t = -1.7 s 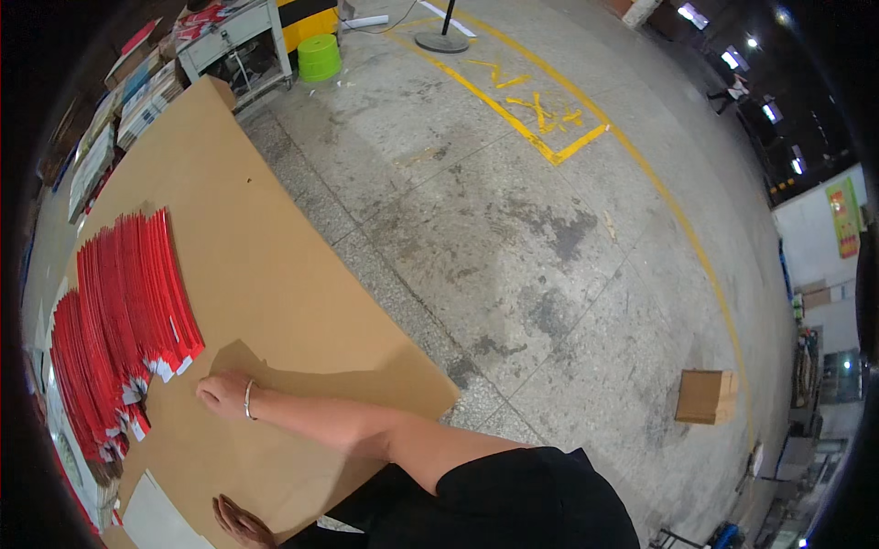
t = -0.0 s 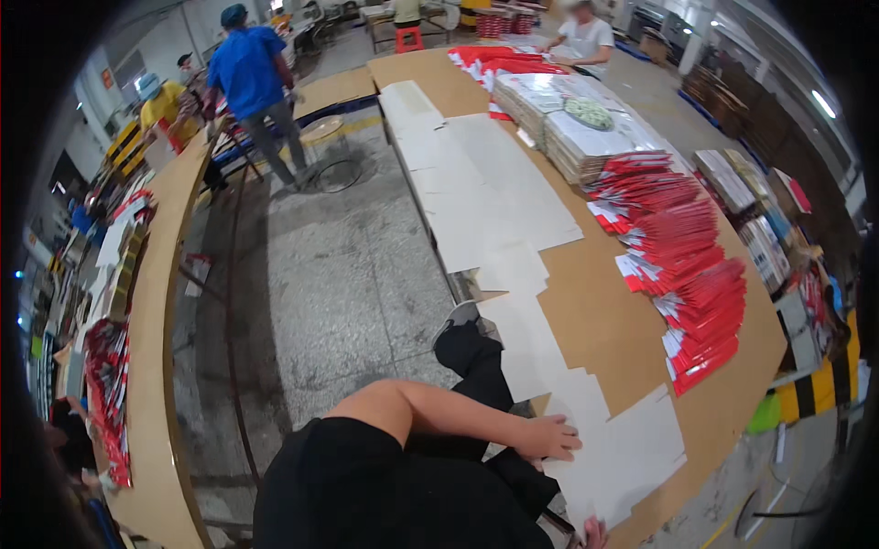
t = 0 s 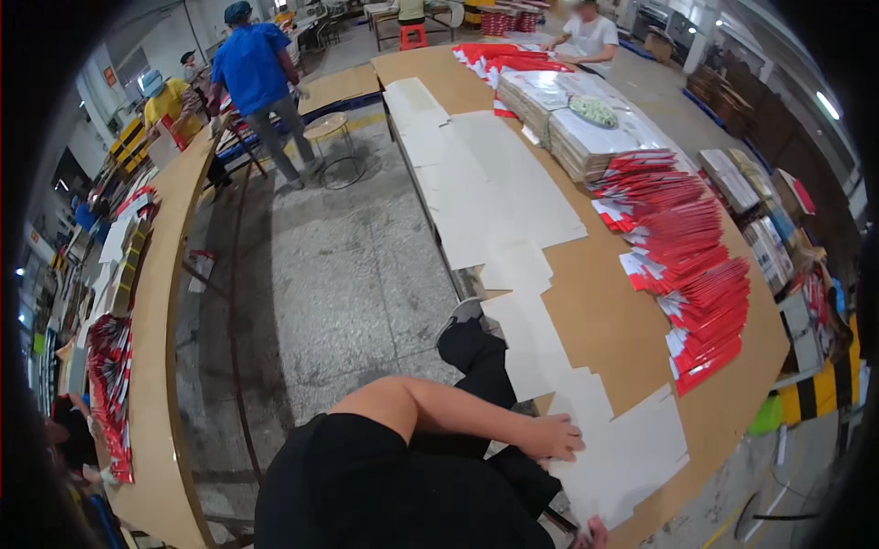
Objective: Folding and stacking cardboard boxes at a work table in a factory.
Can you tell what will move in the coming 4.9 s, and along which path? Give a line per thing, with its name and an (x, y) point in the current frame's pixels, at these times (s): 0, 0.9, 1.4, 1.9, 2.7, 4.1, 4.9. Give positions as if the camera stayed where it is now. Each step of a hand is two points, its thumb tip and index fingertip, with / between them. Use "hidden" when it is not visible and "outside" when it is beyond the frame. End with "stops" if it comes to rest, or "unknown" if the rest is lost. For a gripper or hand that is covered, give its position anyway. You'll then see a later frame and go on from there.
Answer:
red and white cardboard box blank: (586, 412) (590, 421) (578, 447) (584, 415) (600, 427) (624, 434) (625, 436)
left hand: (538, 469)/(574, 455) (558, 480)/(591, 475) (556, 498)/(576, 486) (508, 410)/(547, 381) (529, 407)/(554, 396) (554, 418)/(578, 406) (561, 411)/(586, 401)
right hand: (582, 533)/(596, 523) (576, 493)/(581, 484) (591, 510)/(594, 509) (549, 448)/(565, 420) (564, 459)/(587, 439) (554, 456)/(562, 432) (552, 449)/(571, 428)

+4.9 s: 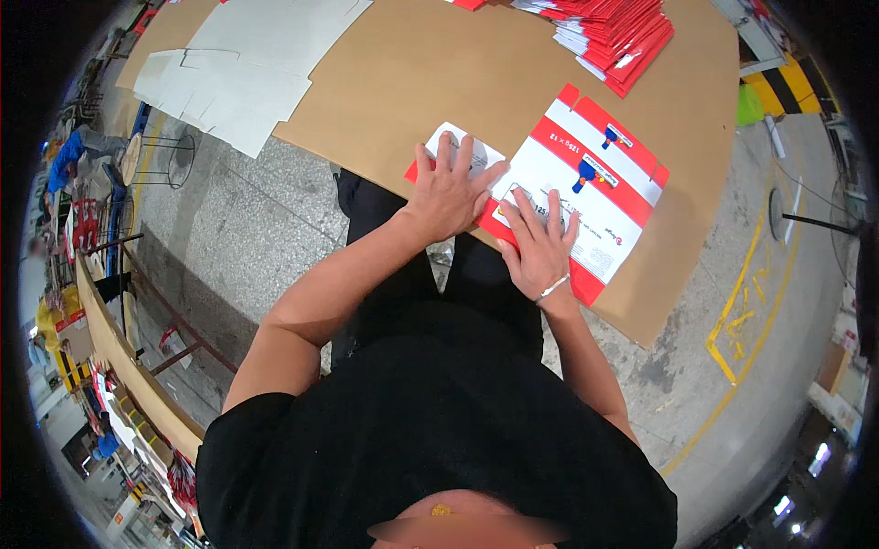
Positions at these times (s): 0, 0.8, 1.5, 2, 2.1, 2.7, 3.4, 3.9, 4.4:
red and white cardboard box blank: (566, 192) (661, 208) (671, 86) (646, 45) (623, 39) (644, 53) hidden hidden hidden
red and white cardboard box blank: (247, 69) (247, 69) (247, 69) (247, 69) (247, 69) (245, 85) (466, 187) (461, 192) (495, 229)
left hand: (484, 193)/(504, 164) (440, 140)/(448, 109) (427, 145)/(435, 118) (432, 145)/(438, 116) (433, 145)/(434, 114) (413, 122)/(391, 85) (500, 218)/(499, 204) (463, 202)/(496, 172) (523, 288)/(558, 263)
right hand: (503, 241)/(507, 205) (645, 292)/(663, 267) (653, 97)/(672, 96) (648, 36)/(645, 38) (646, 55)/(637, 57) (556, 260)/(574, 226) (597, 260)/(628, 243) (514, 262)/(510, 238) (569, 277)/(547, 281)

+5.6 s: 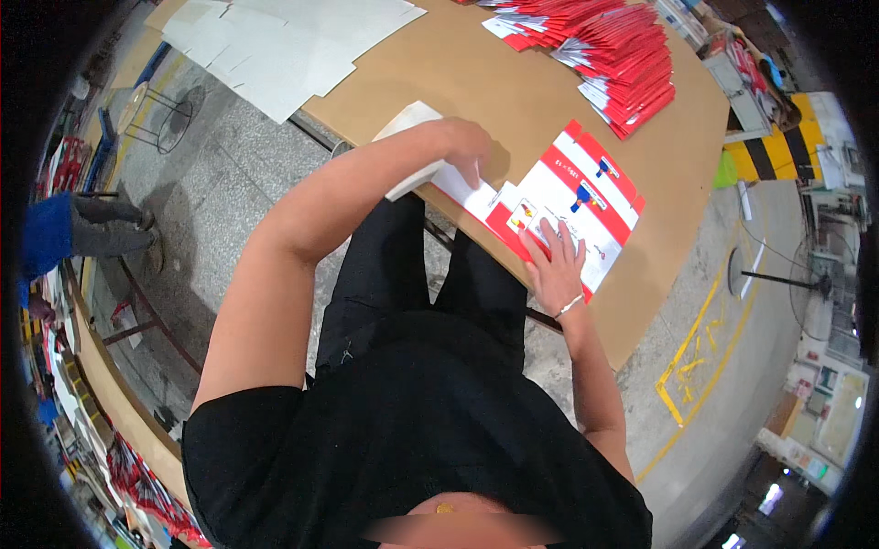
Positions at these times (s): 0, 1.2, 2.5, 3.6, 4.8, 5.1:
red and white cardboard box blank: (543, 206) (596, 198) (618, 219) (715, 167) (630, 90) (630, 90)
red and white cardboard box blank: (288, 48) (288, 48) (288, 48) (288, 48) (288, 45) (309, 42)
left hand: (473, 189)/(471, 172) (479, 218)/(509, 197) (497, 226)/(507, 195) (500, 162)/(515, 136) (262, 77)/(259, 86) (297, 78)/(288, 76)
right hand: (528, 266)/(525, 236) (521, 258)/(508, 235) (512, 248)/(513, 219) (679, 173)/(695, 171) (587, 272)/(581, 268) (521, 247)/(522, 233)

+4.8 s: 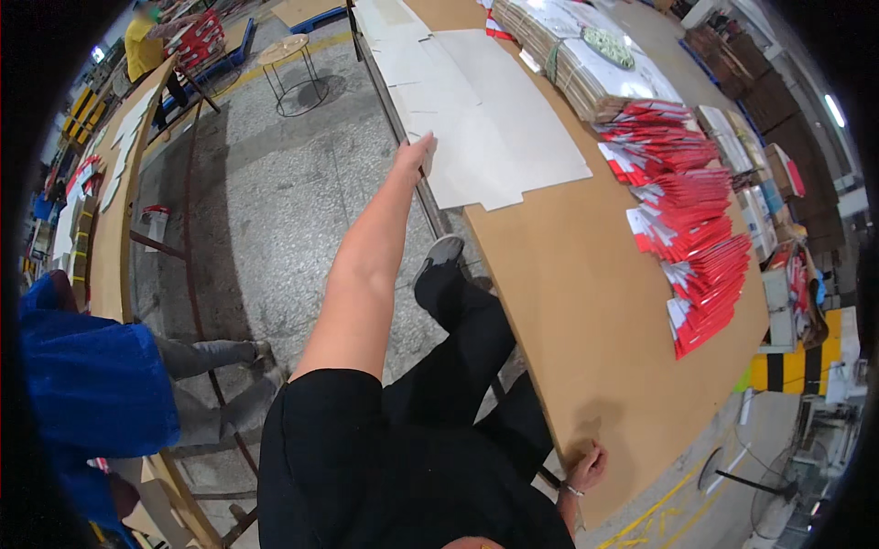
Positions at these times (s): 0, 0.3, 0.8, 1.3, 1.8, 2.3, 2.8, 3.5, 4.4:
red and white cardboard box blank: (474, 124) (497, 138) (525, 228) (580, 378) (608, 449) (604, 435) (594, 457) (605, 418) (610, 436)
left hand: (436, 134)/(424, 137) (464, 159)/(455, 149) (479, 232)/(469, 223) (518, 397)/(580, 381) (560, 459)/(574, 454) (555, 432)/(585, 438) (539, 466)/(575, 466) (517, 384)/(555, 369) (550, 383)/(555, 364)
right hand: (599, 451)/(595, 446) (565, 415)/(571, 405) (524, 317)/(502, 287) (571, 473)/(582, 458) (579, 481)/(597, 475) (564, 469)/(571, 462) (565, 486)/(559, 483) (554, 430)/(574, 406) (557, 451)/(581, 434)

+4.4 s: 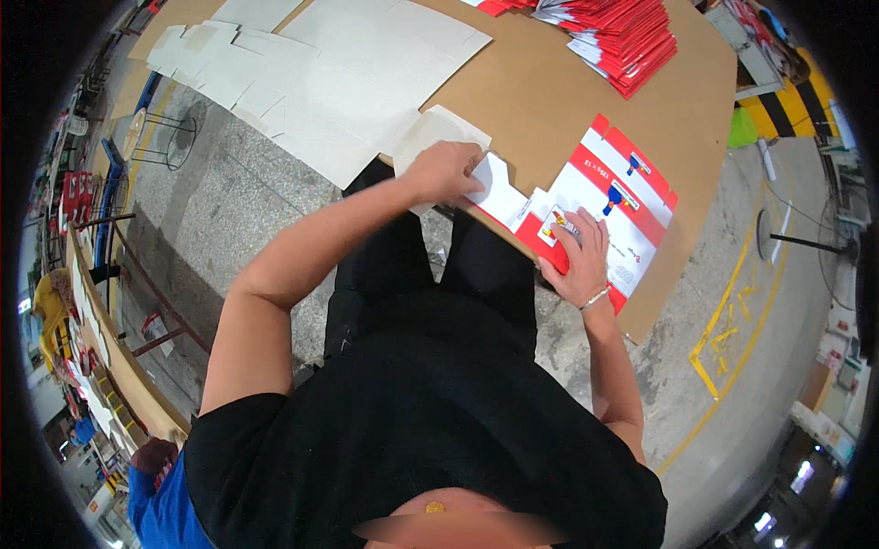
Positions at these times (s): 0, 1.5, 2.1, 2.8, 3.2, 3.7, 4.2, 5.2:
red and white cardboard box blank: (570, 209) (592, 212) (593, 213) (587, 210) (589, 211) (656, 205) (676, 105) (652, 84)
left hand: (477, 193)/(470, 172) (501, 215)/(527, 190) (504, 217)/(533, 188) (518, 212)/(539, 179) (527, 183)/(532, 143) (490, 158)/(501, 126) (499, 162)/(510, 131) (601, 96)/(616, 91)
right hand: (543, 259)/(554, 227) (537, 259)/(525, 237) (532, 254)/(531, 222) (528, 249)/(531, 217) (529, 249)/(534, 216) (685, 280)/(700, 260) (674, 118)/(689, 111) (656, 116)/(665, 116)

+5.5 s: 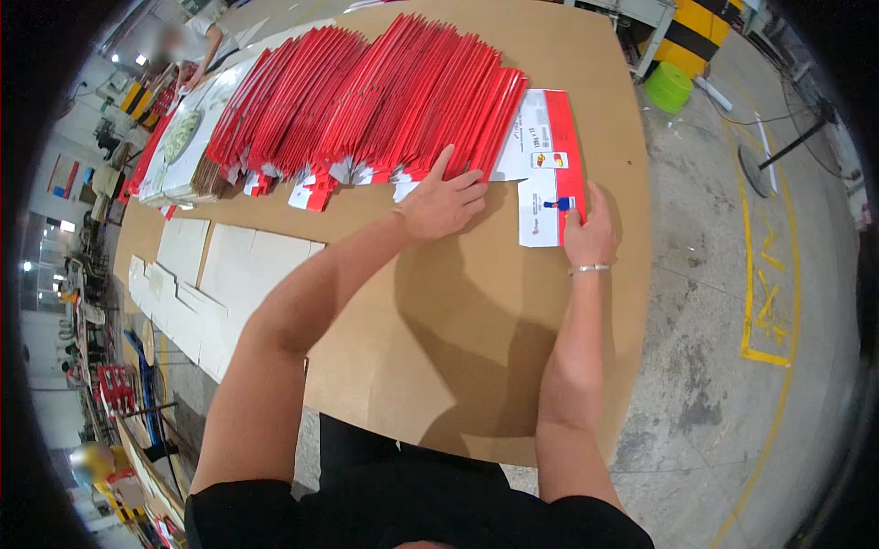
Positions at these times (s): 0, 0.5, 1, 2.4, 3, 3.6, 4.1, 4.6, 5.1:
red and white cardboard box blank: (547, 165) (538, 184) (535, 185) (530, 143) (488, 126) (496, 142) stops
red and white cardboard box blank: (240, 295) (240, 295) (240, 295) (240, 295) (240, 295) (244, 319) (348, 418) (428, 437) (430, 435)
left hand: (474, 220)/(484, 201) (533, 286)/(515, 237) (542, 281)/(516, 229) (495, 213)/(504, 176) (457, 213)/(453, 164) (310, 404)/(287, 361) (425, 444)/(430, 425) (454, 426)/(466, 406) (428, 422)/(457, 411)
right hand: (577, 208)/(585, 193) (547, 195)/(543, 171) (544, 195)/(537, 171) (540, 134)/(553, 120) (475, 108)/(490, 84) (511, 177)/(522, 157) (443, 438)/(427, 404) (559, 444)/(583, 419) (493, 440)/(487, 428)

